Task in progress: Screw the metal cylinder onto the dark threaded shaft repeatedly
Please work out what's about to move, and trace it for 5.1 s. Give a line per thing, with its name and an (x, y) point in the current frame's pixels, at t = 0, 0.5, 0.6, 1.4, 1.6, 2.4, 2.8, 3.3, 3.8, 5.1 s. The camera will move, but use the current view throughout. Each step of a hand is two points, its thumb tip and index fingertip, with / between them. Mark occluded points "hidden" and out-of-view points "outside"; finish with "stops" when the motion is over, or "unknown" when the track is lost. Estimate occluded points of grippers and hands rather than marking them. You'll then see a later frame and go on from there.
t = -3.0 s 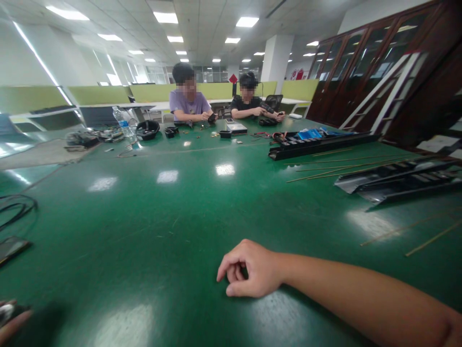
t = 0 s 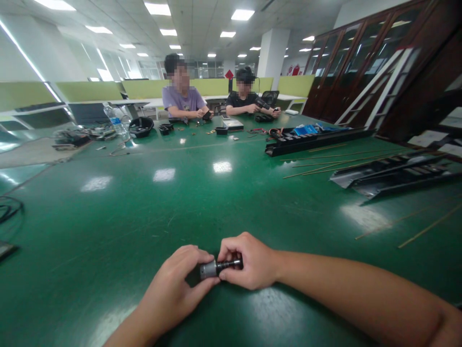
metal cylinder with dark shaft: (212, 269) (211, 269) (211, 268) (210, 268) (210, 268) (206, 266) (205, 265) (204, 264) (202, 263) (196, 261)
left hand: (212, 278)/(213, 263) (212, 276)/(213, 265) (212, 275)/(213, 264) (211, 275)/(212, 263) (210, 274)/(211, 263) (206, 273)/(207, 262) (205, 273)/(207, 262) (205, 272)/(205, 259) (203, 271)/(203, 258) (198, 268)/(198, 254)
right hand: (224, 279)/(223, 268) (224, 278)/(224, 268) (224, 278)/(224, 268) (222, 278)/(224, 267) (221, 278)/(224, 268) (221, 273)/(224, 265) (220, 275)/(224, 266) (220, 273)/(225, 265) (220, 272)/(226, 264) (220, 268)/(227, 261)

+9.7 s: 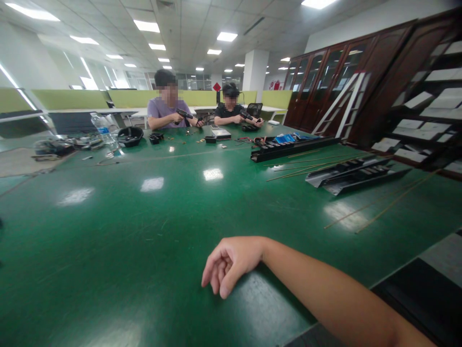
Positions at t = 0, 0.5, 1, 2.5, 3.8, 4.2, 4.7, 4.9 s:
metal cylinder with dark shaft: hidden hidden (157, 261) (197, 255) stops
right hand: (227, 302)/(204, 289) (226, 304)/(203, 289) (215, 271)/(202, 261) (209, 258)/(206, 252) (210, 264)/(209, 258) stops

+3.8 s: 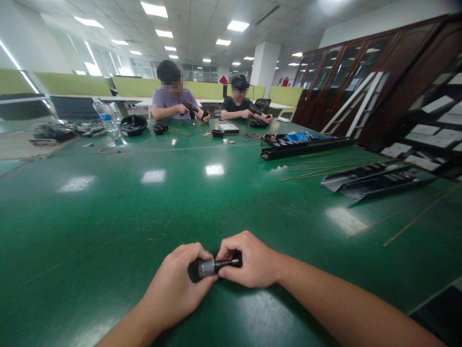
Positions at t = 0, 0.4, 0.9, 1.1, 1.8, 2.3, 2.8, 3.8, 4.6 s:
metal cylinder with dark shaft: (209, 268) (209, 267) (209, 266) (209, 266) (209, 265) (209, 265) (209, 264) (207, 263) (204, 258)
small dark coil spring: (224, 263) (224, 263) (224, 263) (225, 263) (225, 261) (225, 261) (225, 260) (225, 258) (226, 254)
left hand: (210, 273)/(210, 265) (208, 273)/(209, 264) (209, 273)/(209, 261) (210, 272)/(209, 261) (208, 271)/(209, 262) (209, 270)/(208, 262) (210, 270)/(208, 262) (208, 268)/(207, 260) (204, 263)/(203, 255)
right hand: (223, 276)/(221, 269) (223, 275)/(221, 269) (224, 274)/(222, 270) (224, 274)/(223, 270) (219, 277)/(221, 267) (220, 279)/(221, 267) (219, 277)/(222, 266) (220, 269)/(222, 264) (222, 265)/(224, 259)

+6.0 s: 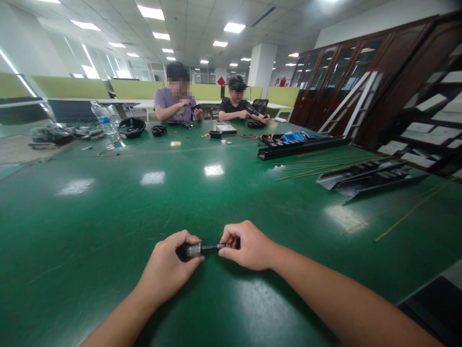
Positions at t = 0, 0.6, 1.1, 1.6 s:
metal cylinder with dark shaft: (197, 250) (197, 249) (196, 247) (192, 241)
small dark coil spring: (226, 246) (227, 245) (227, 244) (225, 280)
left hand: (199, 255)/(198, 247) (199, 256)/(197, 247) (200, 253)/(197, 245) (201, 246)/(196, 230)
right hand: (220, 255)/(223, 250) (222, 253)/(224, 249) (223, 253)/(225, 248) (227, 296)/(228, 281)

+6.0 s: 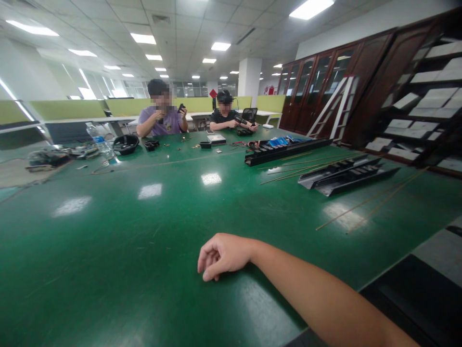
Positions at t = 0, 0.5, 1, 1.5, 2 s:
metal cylinder with dark shaft: hidden hidden (159, 267) (192, 266) (191, 261)
right hand: (206, 289)/(201, 275) (206, 289)/(198, 276) (208, 282)/(202, 268) (211, 280)/(201, 263) (206, 281)/(200, 262)

